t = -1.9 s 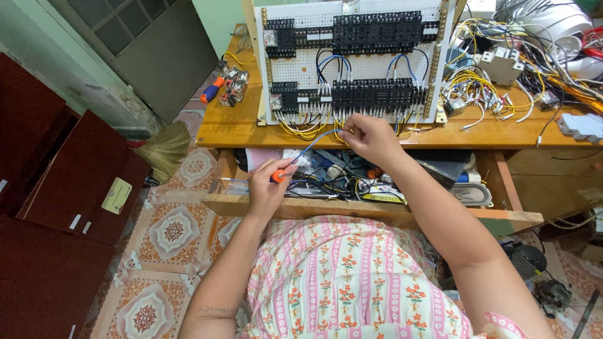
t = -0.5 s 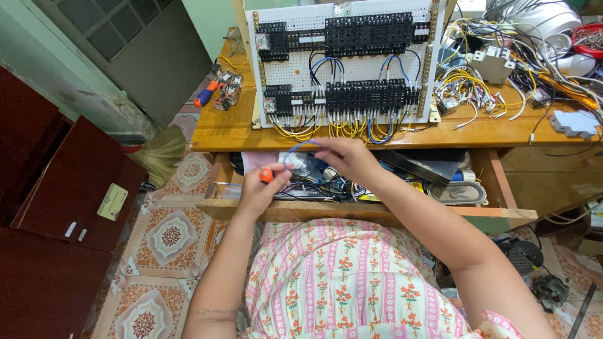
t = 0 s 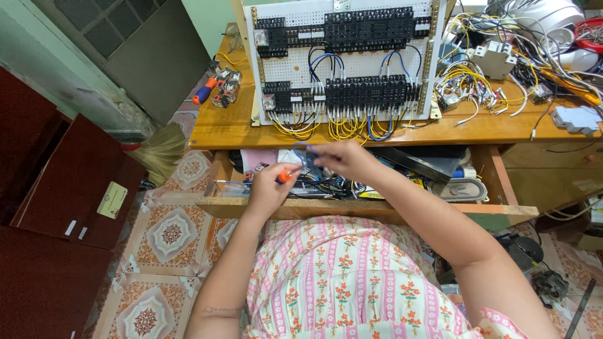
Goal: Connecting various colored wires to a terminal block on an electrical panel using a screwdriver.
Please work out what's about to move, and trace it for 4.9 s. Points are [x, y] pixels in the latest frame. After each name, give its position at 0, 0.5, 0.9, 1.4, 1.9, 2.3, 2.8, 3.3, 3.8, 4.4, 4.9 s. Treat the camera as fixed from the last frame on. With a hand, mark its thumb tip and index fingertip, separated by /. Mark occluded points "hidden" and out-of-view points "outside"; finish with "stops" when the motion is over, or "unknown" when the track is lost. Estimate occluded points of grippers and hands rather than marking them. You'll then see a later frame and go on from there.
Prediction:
orange and blue screwdriver: [284, 176] [260, 172] [279, 176] [280, 177] [276, 176] [276, 187] [280, 175] [284, 169] [267, 111] [288, 92] [297, 96]
short blue wire: [301, 145] [304, 137] [313, 162] [314, 139] [322, 163] [321, 145] [327, 67] [315, 65] [315, 64] [311, 81] [314, 81]
left hand: [298, 174]/[302, 167] [288, 168]/[290, 160] [295, 171]/[299, 164] [298, 177]/[304, 166] [297, 172]/[301, 160] [297, 173]/[302, 167] [292, 170]/[295, 156] [295, 169]/[288, 145] [266, 123]/[249, 118] [289, 92]/[270, 83] [302, 104]/[289, 95]
right hand: [317, 167]/[311, 155] [323, 157]/[318, 146] [322, 187]/[312, 180] [338, 137]/[333, 128] [308, 178]/[303, 166] [302, 166]/[303, 166] [314, 77]/[314, 81] [307, 78]/[312, 76] [308, 78]/[317, 83] [314, 86]/[311, 81] [310, 84]/[312, 79]

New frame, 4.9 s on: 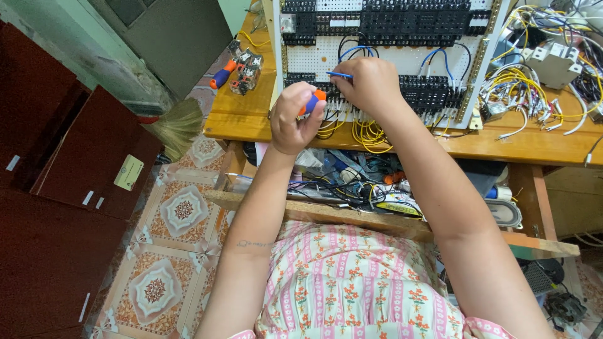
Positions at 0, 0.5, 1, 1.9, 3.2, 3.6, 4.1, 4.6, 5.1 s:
orange and blue screwdriver: [318, 97] [327, 107] [329, 100] [326, 106] [325, 108] [319, 108] [322, 109] [331, 108] [358, 102]
short blue wire: [339, 74] [338, 74] [338, 75] [335, 74] [338, 71] [351, 76] [366, 79] [352, 45] [356, 49]
left hand: [322, 105]/[309, 96] [330, 131]/[331, 111] [328, 109]/[330, 85] [323, 120]/[326, 84] [322, 120]/[326, 84] [319, 117]/[320, 89] [319, 116]/[325, 97] [341, 115]/[333, 95] [365, 115]/[354, 98]
right hand: [334, 77]/[337, 72] [332, 76]/[336, 71] [337, 79]/[336, 73] [337, 78]/[334, 73] [334, 79]/[331, 66] [376, 81]/[369, 77] [414, 88]/[394, 80] [380, 58]/[377, 42] [383, 60]/[381, 50]

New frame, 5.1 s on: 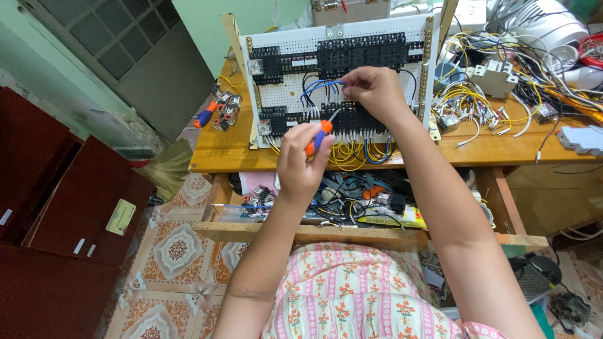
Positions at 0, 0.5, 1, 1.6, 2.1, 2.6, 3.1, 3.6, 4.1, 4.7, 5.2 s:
orange and blue screwdriver: [324, 128] [334, 119] [333, 122] [332, 122] [338, 124] [340, 125] [351, 117] [348, 124] [344, 123] [344, 132] [342, 136]
left hand: [333, 139]/[320, 125] [341, 130]/[330, 118] [339, 133]/[329, 122] [339, 135]/[328, 124] [345, 138]/[335, 126] [350, 140]/[340, 124] [363, 134]/[368, 116] [353, 146]/[367, 144] [353, 146]/[365, 143] [353, 140]/[366, 143] [351, 145]/[364, 144]

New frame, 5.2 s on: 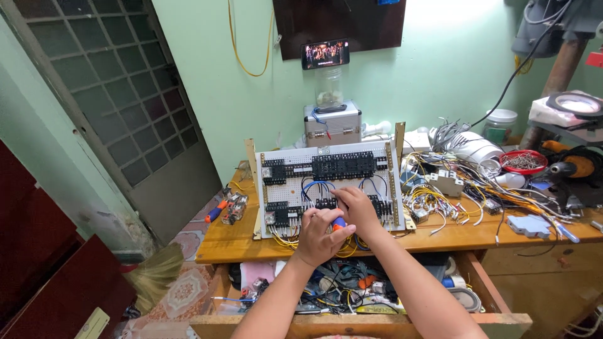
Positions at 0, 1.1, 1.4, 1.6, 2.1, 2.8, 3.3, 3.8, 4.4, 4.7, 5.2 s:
left hand: [346, 230]/[356, 228] [344, 234]/[356, 227] [347, 234]/[353, 230] [346, 234]/[355, 232] [346, 235]/[356, 232] [345, 238]/[356, 233] [347, 238]/[361, 234] [349, 242]/[361, 238] [342, 241]/[352, 232] [337, 241]/[345, 228] [339, 240]/[343, 226]

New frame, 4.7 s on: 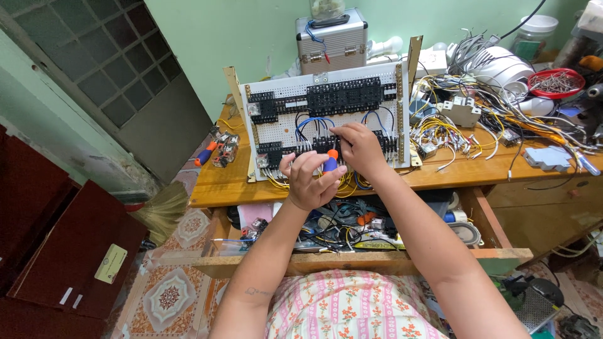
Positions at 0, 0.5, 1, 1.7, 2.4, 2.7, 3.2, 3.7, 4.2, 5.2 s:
left hand: [335, 182]/[344, 168] [337, 181]/[342, 167] [343, 181]/[353, 171] [343, 177]/[350, 172] [346, 176]/[357, 176] [343, 178]/[354, 173] [343, 179]/[353, 171] [338, 174]/[350, 168] [347, 174]/[357, 175] [348, 180]/[357, 175]

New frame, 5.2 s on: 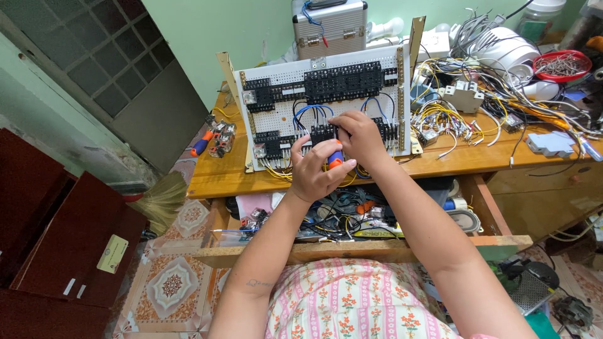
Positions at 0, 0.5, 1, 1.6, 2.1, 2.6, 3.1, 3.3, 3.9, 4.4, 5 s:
orange and blue screwdriver: [335, 154] [332, 148] [333, 146] [336, 148] [334, 148] [328, 147] [328, 149] [326, 148] [294, 174] [297, 214] [304, 218]
left hand: [346, 169]/[356, 164] [340, 163]/[350, 162] [342, 166]/[352, 162] [345, 172]/[356, 167] [342, 169]/[353, 164] [331, 161]/[343, 154] [338, 155]/[342, 152] [337, 154]/[342, 153] [297, 182]/[283, 181] [301, 222]/[294, 224] [307, 230]/[305, 230]

